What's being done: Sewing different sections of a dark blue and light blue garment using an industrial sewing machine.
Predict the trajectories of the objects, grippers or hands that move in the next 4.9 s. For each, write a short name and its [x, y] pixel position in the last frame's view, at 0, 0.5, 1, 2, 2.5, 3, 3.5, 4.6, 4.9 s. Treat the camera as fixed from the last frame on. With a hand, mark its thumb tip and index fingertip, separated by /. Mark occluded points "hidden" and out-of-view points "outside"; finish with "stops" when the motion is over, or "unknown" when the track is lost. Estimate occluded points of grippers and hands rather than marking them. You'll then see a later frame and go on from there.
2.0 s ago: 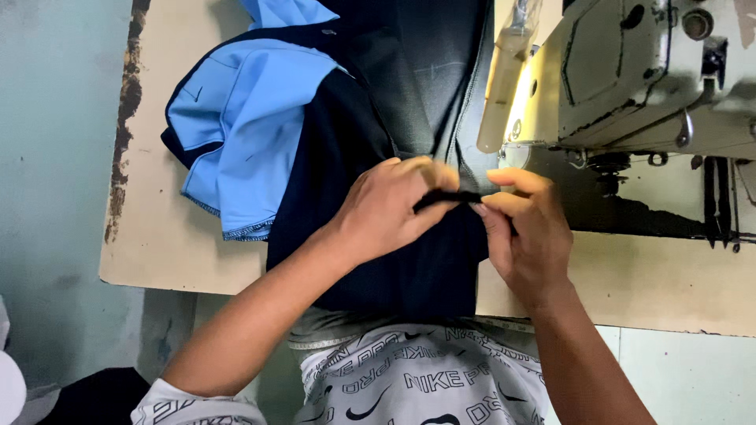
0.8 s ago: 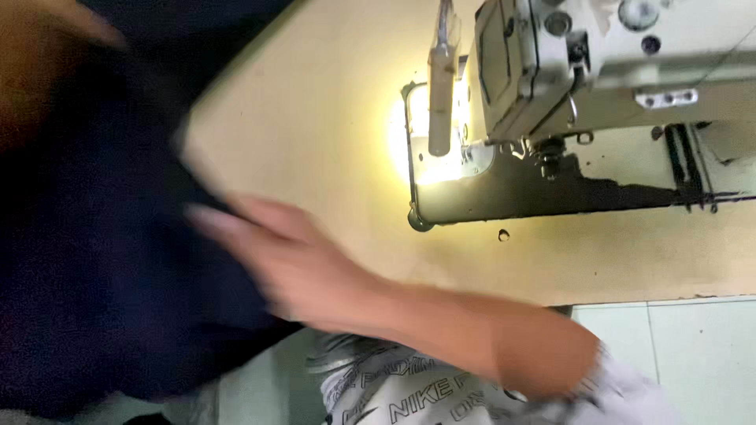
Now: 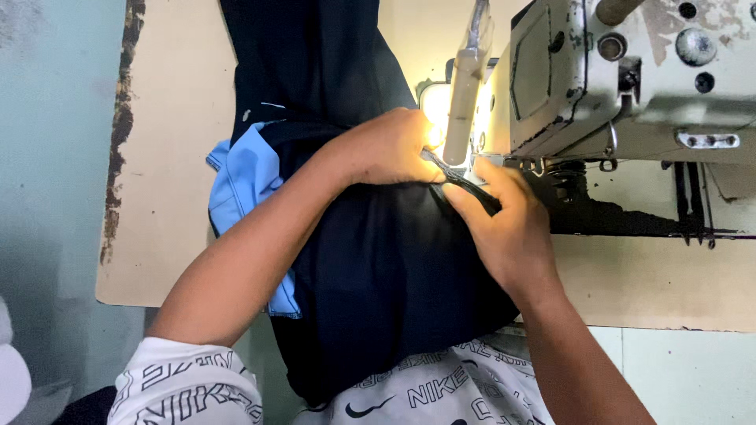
dark navy garment with light blue pockets: [348, 213] [355, 214] [357, 221] [364, 223] [366, 225] [367, 224] [347, 207] [303, 159] [303, 155]
left hand: [443, 175]/[415, 163] [443, 181]/[414, 168] [434, 177]/[419, 158] [449, 186]/[427, 169] [445, 184]/[435, 166] [444, 183]/[429, 170] [394, 218]/[394, 208] [459, 184]/[456, 160] [458, 173]/[451, 155]
right hand: [451, 192]/[475, 172] [449, 194]/[457, 182] [454, 188]/[457, 181] [458, 187]/[462, 181] [455, 189]/[467, 178] [460, 187]/[467, 176] [418, 224]/[420, 223] [464, 201]/[485, 194] [462, 214]/[467, 201]

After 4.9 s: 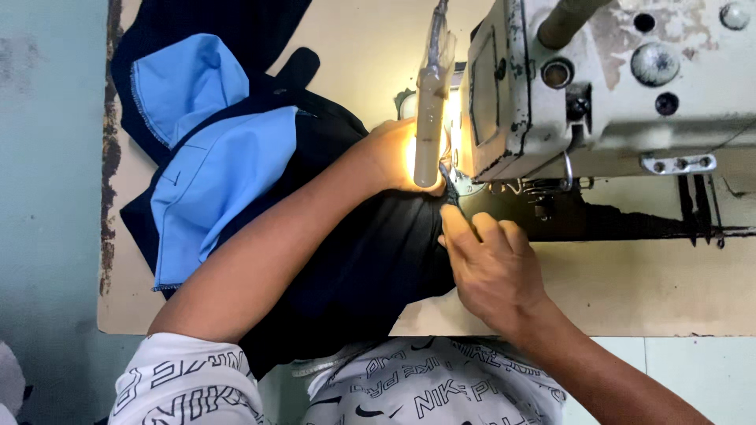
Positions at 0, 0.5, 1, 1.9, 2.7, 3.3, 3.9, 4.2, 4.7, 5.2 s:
dark navy garment with light blue pockets: [278, 183] [290, 194] [312, 180] [321, 163] [319, 161] [300, 168] [295, 170] stops
left hand: [441, 187]/[434, 169] [430, 190]/[397, 162] [383, 108]/[360, 108] [383, 368]/[353, 336] [482, 333]/[477, 312] [479, 282]/[453, 198] [471, 281]/[459, 200] [470, 282]/[454, 200] [467, 283]/[455, 198] [471, 278]/[452, 196]
right hand: [440, 236]/[446, 221] [441, 236]/[445, 218] [471, 240]/[452, 220] [463, 227]/[463, 207] [482, 237]/[456, 214] [459, 232]/[467, 217] [462, 233]/[468, 226] [460, 236]/[476, 220] [468, 244]/[478, 197] [474, 244]/[475, 196]

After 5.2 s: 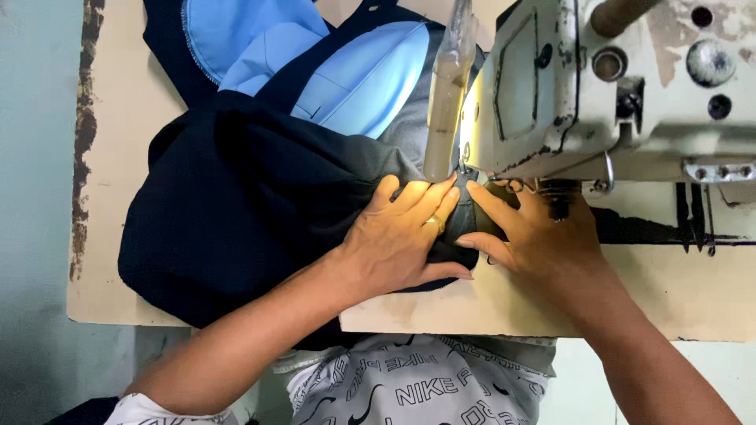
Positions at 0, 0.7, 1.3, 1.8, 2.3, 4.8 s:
left hand: [471, 275]/[455, 190] [472, 264]/[453, 179] [473, 266]/[454, 180] [472, 265]/[452, 179] [472, 266]/[452, 179] [458, 277]/[451, 211]
right hand: [474, 240]/[478, 191] [498, 175]/[496, 168] [491, 189]/[482, 187] [490, 187]/[493, 201] [532, 174]/[515, 143] [585, 252]/[565, 227]

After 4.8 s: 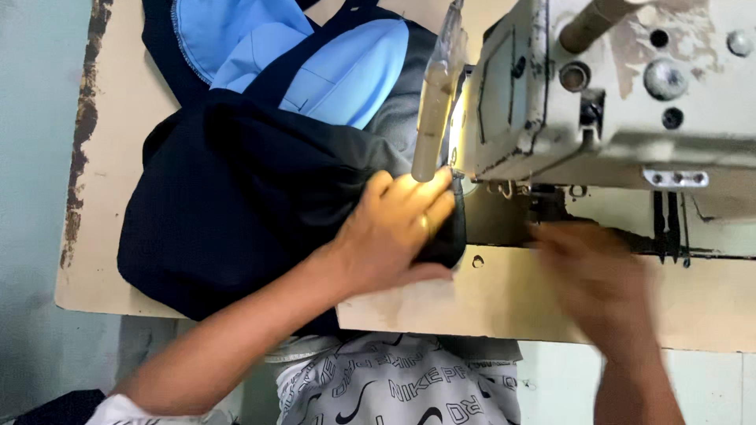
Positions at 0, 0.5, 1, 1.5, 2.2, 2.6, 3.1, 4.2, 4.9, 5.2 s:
left hand: [449, 275]/[444, 211] [456, 276]/[451, 268] [440, 243]/[455, 199] [420, 233]/[439, 198] [428, 220]/[443, 205] [422, 251]/[439, 207] [444, 292]/[446, 197] [433, 253]/[431, 239] [445, 251]/[435, 254] [448, 257]/[433, 253]
right hand: [572, 259]/[553, 235] [467, 253]/[459, 245] [461, 260]/[461, 255] [464, 246]/[461, 239] [469, 222]/[486, 239] [466, 252]/[460, 239] [451, 274]/[452, 256] [452, 242]/[453, 234] [471, 215]/[463, 208] [473, 202]/[468, 197]

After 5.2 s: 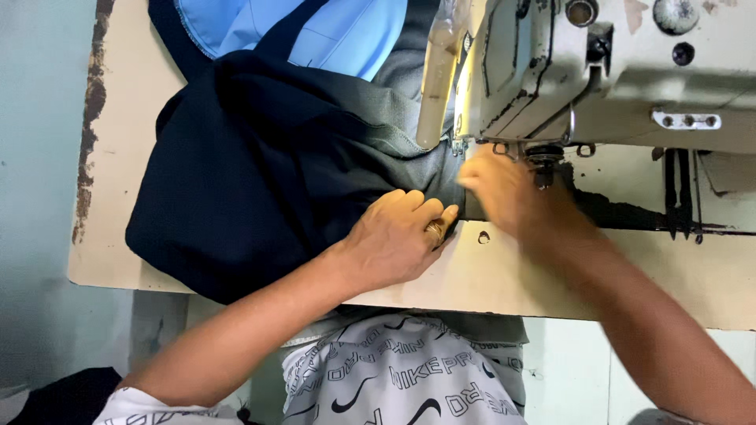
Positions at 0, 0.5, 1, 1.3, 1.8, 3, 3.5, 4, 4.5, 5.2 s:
dark navy garment with light blue pockets: [293, 128] [290, 129] [299, 130] [297, 128] [301, 132] [303, 142] [303, 142] [303, 142] [299, 142] [292, 135]
black thread snips: [678, 192] [678, 192] [678, 192] [678, 192] [678, 192] [475, 249] [511, 243] [502, 186] [622, 160] [622, 160]
left hand: [449, 230]/[434, 226] [454, 232]/[447, 216] [455, 233]/[453, 212] [454, 235]/[455, 211] [460, 284]/[438, 267] [423, 316]/[413, 307] [422, 317]/[395, 320] [476, 335]/[455, 333] [436, 220]/[437, 196] [438, 220]/[449, 190]
right hand: [475, 176]/[470, 172] [478, 180]/[477, 173] [587, 133]/[598, 75] [505, 198]/[512, 207] [489, 308]/[494, 309] [473, 265]/[471, 249] [486, 239]/[501, 221] [490, 176]/[499, 168] [466, 217]/[459, 207] [460, 219]/[458, 215]

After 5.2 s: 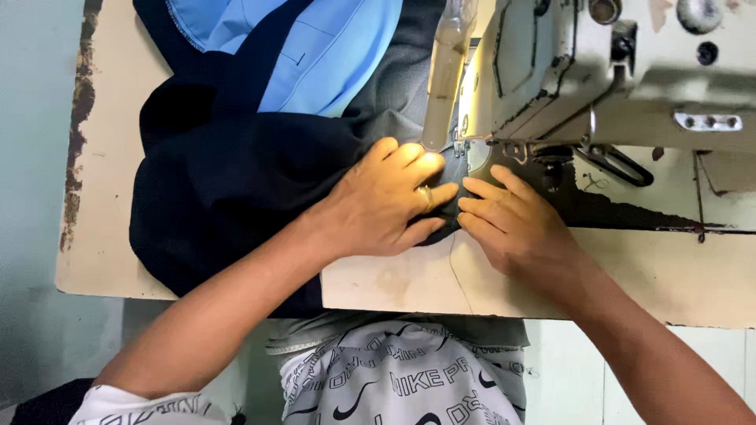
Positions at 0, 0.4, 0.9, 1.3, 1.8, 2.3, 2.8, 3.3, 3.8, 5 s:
dark navy garment with light blue pockets: [293, 136] [295, 124] [293, 110] [287, 123] [293, 131] [298, 138] [296, 128] [298, 115] [293, 115] [286, 119]
left hand: [442, 222]/[452, 191] [443, 216]/[444, 192] [445, 201]/[439, 178] [423, 243]/[425, 206] [404, 217]/[394, 223] [461, 171]/[456, 184] [429, 217]/[440, 198] [430, 216]/[449, 194] [433, 208]/[452, 184] [432, 209]/[448, 182]
right hand: [464, 220]/[461, 216] [471, 219]/[462, 214] [463, 205]/[461, 198] [495, 301]/[533, 220] [548, 162]/[555, 157] [469, 203]/[474, 208] [469, 213]/[464, 209] [465, 212]/[462, 203] [465, 202]/[462, 193] [475, 194]/[473, 182]

